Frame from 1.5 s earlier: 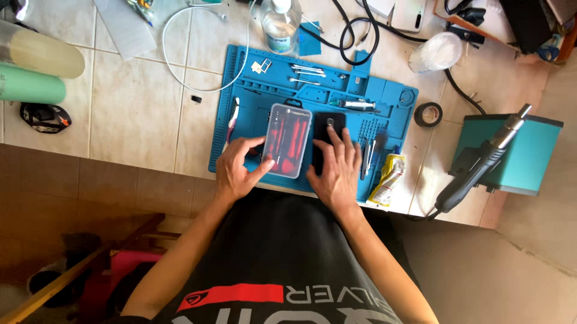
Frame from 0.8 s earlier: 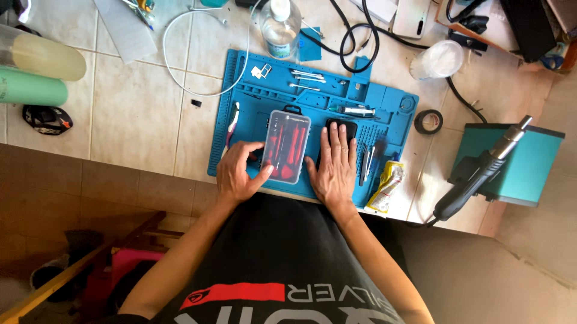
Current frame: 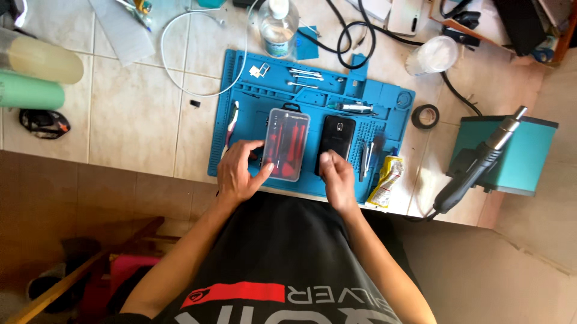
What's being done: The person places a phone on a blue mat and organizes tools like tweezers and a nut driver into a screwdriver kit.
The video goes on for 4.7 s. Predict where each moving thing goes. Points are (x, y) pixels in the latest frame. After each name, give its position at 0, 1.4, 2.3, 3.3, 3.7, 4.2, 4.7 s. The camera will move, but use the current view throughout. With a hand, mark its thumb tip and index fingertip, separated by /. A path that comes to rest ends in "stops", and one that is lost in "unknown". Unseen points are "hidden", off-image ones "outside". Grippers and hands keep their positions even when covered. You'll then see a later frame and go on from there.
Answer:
slim dark metal nut driver: (362, 163) (362, 163) (358, 152) hidden hidden (287, 136) (281, 136)
left hand: (273, 165)/(263, 143) (274, 163)/(264, 142) (273, 163)/(261, 143) (297, 160)/(285, 125) (284, 164)/(262, 120) (240, 142)/(243, 136) (280, 156)/(278, 150)
right hand: (323, 153)/(320, 176) (299, 144)/(305, 149) (355, 157)/(364, 158) (298, 148)/(306, 151) (292, 159)/(287, 141) (302, 128)/(298, 132) (285, 129)/(294, 121)

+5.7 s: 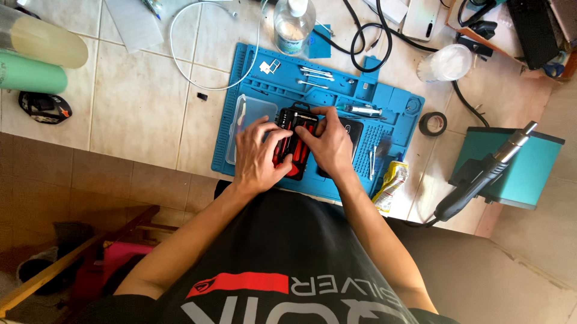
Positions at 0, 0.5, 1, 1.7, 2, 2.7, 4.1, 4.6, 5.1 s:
screwdriver kit case with clear lid: (292, 142) (291, 142) (294, 142) (294, 144) (294, 144) (292, 145) (303, 149) (292, 148) (274, 141)
left hand: (289, 155)/(292, 133) (289, 154)/(290, 135) (264, 153)/(256, 135) (273, 159)/(272, 141) (280, 161)/(281, 149) (277, 161)/(270, 136) (280, 149)/(290, 139) (266, 143)/(265, 133) (235, 135)/(226, 133)
right hand: (297, 132)/(314, 114) (296, 130)/(314, 112) (297, 168)/(313, 157) (322, 151)/(325, 158) (356, 135)/(351, 165) (309, 160)/(317, 151) (318, 144)/(326, 129) (300, 148)/(320, 127) (284, 140)/(303, 117)

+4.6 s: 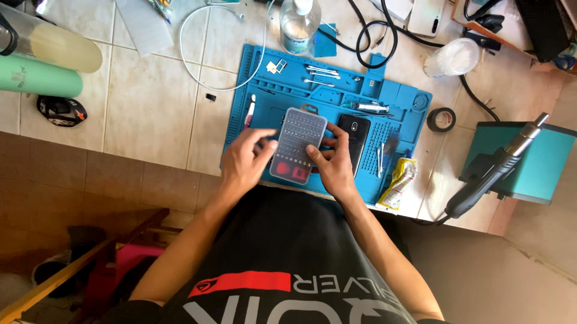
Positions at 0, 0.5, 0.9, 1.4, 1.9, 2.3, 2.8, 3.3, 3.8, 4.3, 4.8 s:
screwdriver kit case with clear lid: (298, 146) (280, 139) (274, 140) (274, 140) (275, 141) (272, 141) (275, 140) (281, 142) (282, 136) stops
purple and white toothbrush: (247, 126) (241, 126) (238, 124) (309, 152) (320, 136) stops
left hand: (272, 141)/(272, 131) (243, 134)/(234, 132) (238, 129)/(232, 124) (304, 144)/(311, 140) (262, 128)/(260, 107) (257, 129)/(258, 112) (296, 149)/(270, 110) (278, 147)/(260, 103) (260, 137)/(263, 105) (278, 142)/(261, 111) (299, 150)/(299, 102)
right hand: (307, 145)/(326, 125) (291, 138)/(309, 115) (297, 131)/(304, 120) (312, 166)/(312, 173) (301, 154)/(307, 155) (288, 147)/(297, 146) (291, 149)/(296, 141) (301, 142)/(299, 138) (295, 141)/(294, 135) (306, 153)/(307, 143) (393, 146)/(408, 132)

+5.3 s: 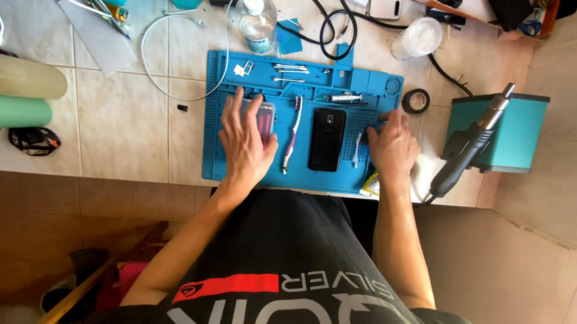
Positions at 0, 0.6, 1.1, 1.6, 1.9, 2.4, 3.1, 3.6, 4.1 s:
screwdriver kit case with clear lid: (253, 137) (253, 136) (253, 136) (252, 135) (247, 135) (238, 134) (236, 134) (251, 133) (251, 135)
dark translucent pry card: (377, 128) (333, 133) (316, 138) (298, 143) (287, 146) (236, 134) (233, 129) hidden hidden
left hand: (271, 138)/(259, 97) (257, 133)/(259, 109) (244, 134)/(257, 114) (248, 149)/(219, 102) (208, 144)/(197, 111) (201, 143)/(200, 113) (225, 145)/(211, 99) (277, 142)/(276, 106) (273, 144)/(283, 109)
right hand: (370, 132)/(382, 123) (342, 125)/(339, 121) (263, 145)/(275, 142) (265, 148)/(248, 140) (297, 113)/(275, 112) (273, 103)/(271, 90) (292, 148)/(305, 131) (355, 144)/(370, 144) (363, 147)/(366, 137)

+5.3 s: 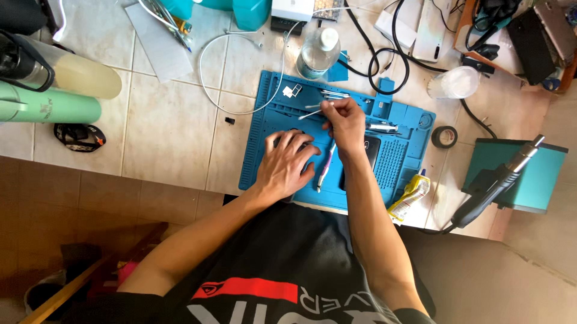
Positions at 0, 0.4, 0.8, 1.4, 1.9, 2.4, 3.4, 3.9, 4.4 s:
purple and white toothbrush: (328, 158) (328, 158) (328, 158) (328, 158) (328, 158) (328, 158) (331, 156) (313, 163) (313, 162)
pair of white cotton swabs: (312, 111) (300, 95) (307, 98) (309, 103) (305, 104) (295, 116) (302, 123) stops
left hand: (311, 160)/(316, 154) (310, 161)/(314, 155) (310, 160)/(312, 154) (311, 160)/(313, 154) (310, 160)/(312, 153) (311, 160)/(310, 154) (302, 152)/(311, 142) (313, 146)/(311, 127) (302, 147)/(310, 137)
right hand: (324, 103)/(328, 105) (311, 94)/(318, 91) (313, 103)/(318, 100) (307, 113)/(317, 111) (312, 116)/(313, 110) (303, 123)/(306, 120) (318, 177)/(333, 176) (307, 184)/(317, 184) (355, 176)/(385, 166)

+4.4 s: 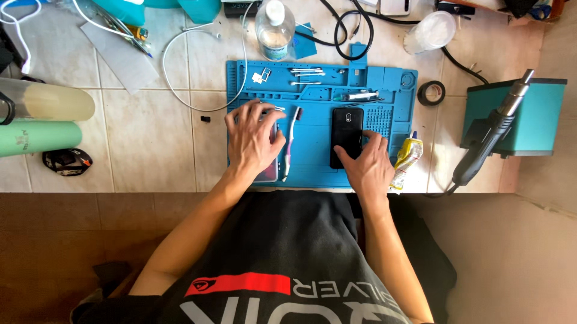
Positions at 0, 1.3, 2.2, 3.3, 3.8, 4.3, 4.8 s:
black smartphone: (346, 138) (340, 143) (291, 149) stops
purple and white toothbrush: (290, 144) (307, 143) (238, 133) (268, 126) (270, 132) (298, 132) (301, 145)
thin metal tweezers: (367, 101) (367, 101) (367, 101) (307, 152) (286, 144) stops
left hand: (277, 132)/(282, 119) (308, 145)/(315, 119) (236, 125)/(240, 105) (266, 127)/(268, 117) (268, 127)/(269, 117) (295, 127)/(303, 111) (278, 128)/(280, 119)
right hand: (339, 151)/(368, 135) (350, 148)/(350, 147) (302, 160)/(311, 138) (307, 139)/(314, 125) (302, 132)/(307, 128) (293, 146)/(288, 152) (297, 155)/(304, 159)

